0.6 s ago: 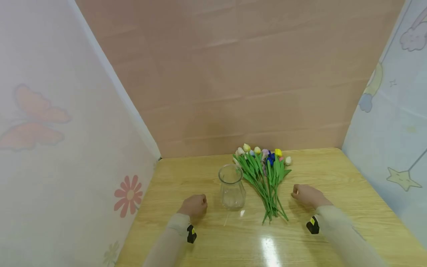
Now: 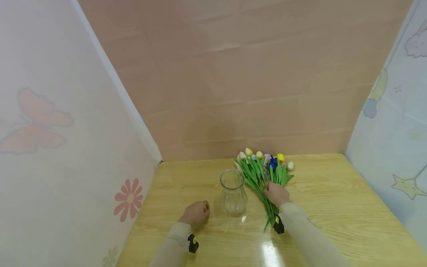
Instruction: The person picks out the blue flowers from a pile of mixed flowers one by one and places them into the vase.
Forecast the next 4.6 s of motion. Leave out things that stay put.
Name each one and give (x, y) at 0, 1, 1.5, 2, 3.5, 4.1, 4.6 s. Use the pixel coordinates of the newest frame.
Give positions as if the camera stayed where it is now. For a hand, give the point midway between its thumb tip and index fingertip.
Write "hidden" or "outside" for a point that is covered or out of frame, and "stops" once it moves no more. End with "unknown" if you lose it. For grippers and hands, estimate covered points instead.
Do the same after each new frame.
pale yellow tulip: (266, 179) (313, 185) (315, 189) hidden (314, 190) stops
white tulip: (255, 178) (255, 178) (255, 178) (255, 178) (285, 161) (326, 187) (324, 192)
left hand: (211, 214) (211, 214) (226, 196) (237, 189) (238, 188) unknown
right hand: (270, 192) (322, 196) (326, 202) unknown

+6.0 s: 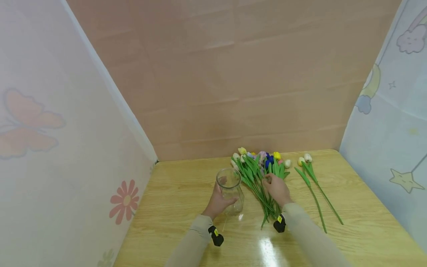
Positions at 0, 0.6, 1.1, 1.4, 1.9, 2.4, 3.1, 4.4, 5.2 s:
pale yellow tulip: (261, 174) (302, 161) (325, 178) (325, 183) stops
white tulip: (252, 182) (252, 182) (252, 182) (252, 182) (252, 182) (252, 182) (253, 183) (312, 170) (315, 185)
right hand: (268, 180) (309, 169) (331, 185) (333, 191) (317, 185) (268, 192) (264, 194) (323, 179) (330, 200)

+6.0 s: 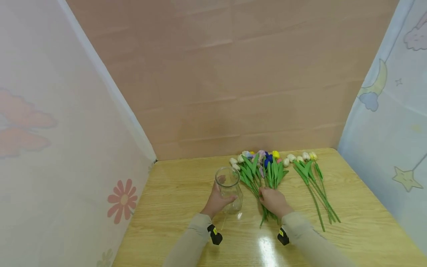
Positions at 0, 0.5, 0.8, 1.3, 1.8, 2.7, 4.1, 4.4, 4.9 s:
pale pink tulip: (252, 185) (253, 185) (253, 184) (255, 180) (276, 167) (321, 184) (318, 180) stops
bright yellow tulip: (274, 181) (274, 181) (274, 181) (274, 181) (274, 181) (274, 181) (275, 183) (282, 180) (303, 167)
right hand: (264, 200) (264, 202) (259, 195) (258, 188) (281, 173) (329, 191) (282, 195) (288, 187) (311, 177)

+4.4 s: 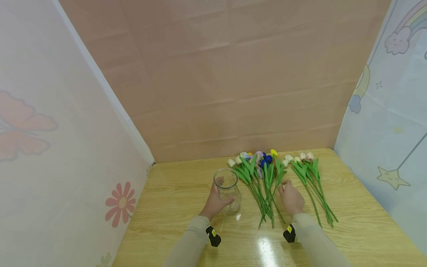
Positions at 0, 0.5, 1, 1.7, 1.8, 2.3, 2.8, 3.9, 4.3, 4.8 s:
bright yellow tulip: (280, 180) (300, 167) (316, 181) stops
dark blue tulip: (266, 185) (266, 185) (266, 185) (266, 185) (266, 185) (266, 185) (269, 183) (270, 168) (269, 165) (270, 164)
right hand: (286, 187) (308, 177) (324, 189) (300, 186) (289, 187) (272, 197) (275, 193) (276, 174) (275, 171) (276, 169)

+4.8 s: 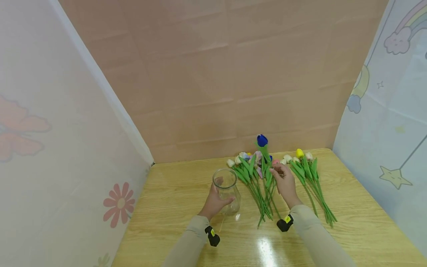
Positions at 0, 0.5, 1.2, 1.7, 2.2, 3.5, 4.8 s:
dark blue tulip: (270, 165) (270, 167) (262, 168) (258, 174) (255, 174) (218, 167) (226, 178)
left hand: (230, 188) (228, 184) (246, 174) (263, 177) (261, 177) (222, 166) (218, 173)
right hand: (275, 169) (273, 172) (266, 174) (261, 179) (257, 182) (274, 182) (273, 183)

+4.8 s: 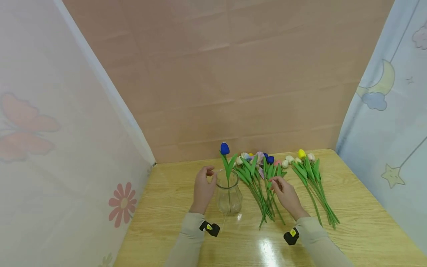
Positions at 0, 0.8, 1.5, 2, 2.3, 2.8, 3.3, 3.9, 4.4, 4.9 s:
cream white tulip: (278, 177) (278, 177) (276, 186) (280, 183) (287, 178) (301, 178) (302, 185) (298, 178) stops
left hand: (218, 172) (226, 193) (232, 189) stops
right hand: (274, 183) (276, 187) (280, 197) (286, 187) (292, 179) (305, 185) (309, 194) (294, 187) (272, 201) (278, 192)

